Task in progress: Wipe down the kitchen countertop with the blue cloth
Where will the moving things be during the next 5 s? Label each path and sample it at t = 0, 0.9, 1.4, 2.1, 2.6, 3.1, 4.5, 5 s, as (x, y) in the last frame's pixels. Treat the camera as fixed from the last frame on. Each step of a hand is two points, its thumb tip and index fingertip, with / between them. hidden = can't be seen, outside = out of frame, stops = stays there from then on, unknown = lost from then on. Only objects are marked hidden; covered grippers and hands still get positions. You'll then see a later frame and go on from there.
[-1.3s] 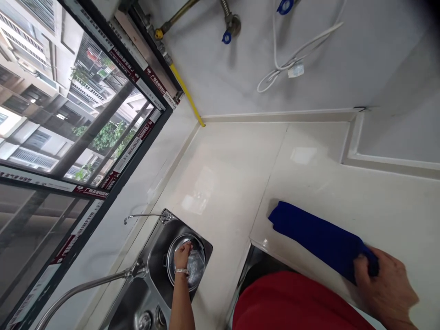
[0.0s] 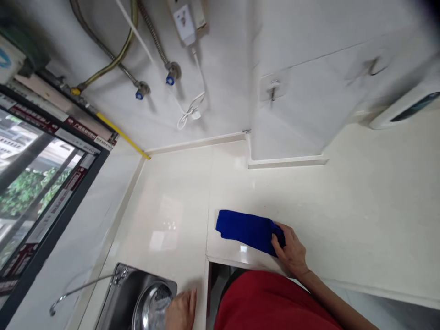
blue cloth: (249, 230) (251, 225) (249, 225) (237, 178) (235, 222) (240, 209) (232, 174) (235, 152)
left hand: (198, 296)/(195, 305) (219, 221)/(227, 220) (226, 205)/(228, 204) (201, 168)/(204, 164) (207, 225)/(209, 226) (219, 190)/(219, 184) (236, 172)/(235, 162) (240, 150)/(240, 141)
right hand: (275, 235)/(276, 223) (285, 238)/(276, 236) (280, 234)/(274, 229) (278, 189)/(271, 182) (259, 246)/(256, 246) (270, 210)/(270, 197) (308, 243)/(313, 229) unknown

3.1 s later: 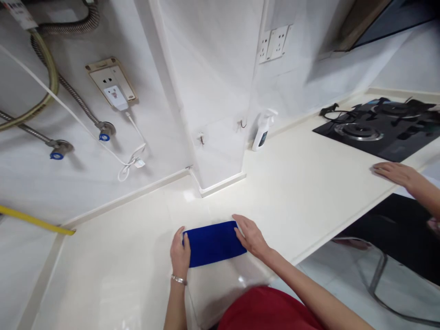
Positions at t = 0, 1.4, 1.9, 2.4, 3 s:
blue cloth: (214, 243) (192, 211) (187, 190) (193, 207) (144, 267)
left hand: (187, 233)/(185, 227) (195, 208)/(191, 199) (191, 186)/(189, 179) (195, 206)/(191, 197) (151, 263)/(142, 256)
right hand: (236, 230)/(231, 218) (271, 244)/(267, 230) unknown

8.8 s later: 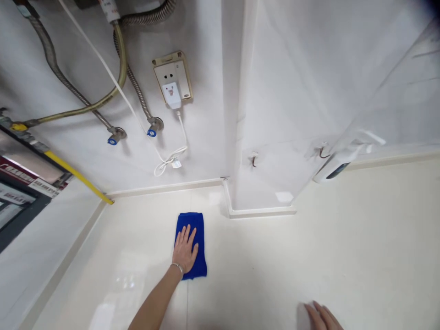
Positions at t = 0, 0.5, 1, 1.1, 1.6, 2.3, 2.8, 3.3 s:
blue cloth: (191, 245) (190, 207) (198, 205) (207, 209) (228, 248) (318, 305) (336, 303) (326, 291)
left hand: (196, 244)/(196, 228) (195, 206)/(193, 196) (204, 205)/(200, 196) (212, 209)/(209, 199) (235, 249)/(231, 232) (333, 315)/(323, 283) (274, 265)/(269, 246) (224, 247)/(215, 233)

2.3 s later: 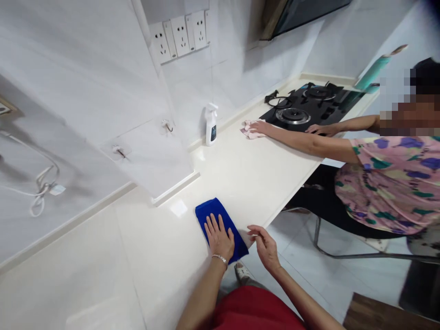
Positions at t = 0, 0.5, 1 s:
blue cloth: (221, 230) (224, 222) (223, 218)
left hand: (228, 230)/(219, 215) (190, 225)/(186, 214) (156, 239)/(146, 233)
right hand: (256, 236)/(249, 228) (223, 222)/(218, 208) (214, 217)/(209, 206)

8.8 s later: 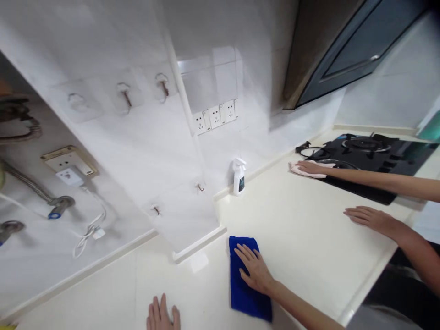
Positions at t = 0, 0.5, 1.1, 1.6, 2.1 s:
blue cloth: (249, 277) (227, 275) (211, 276) (225, 291) (226, 292)
right hand: (243, 270)/(233, 251) (220, 272)/(219, 254) (205, 275)/(206, 256) (237, 301)/(230, 282) (240, 306)/(230, 287)

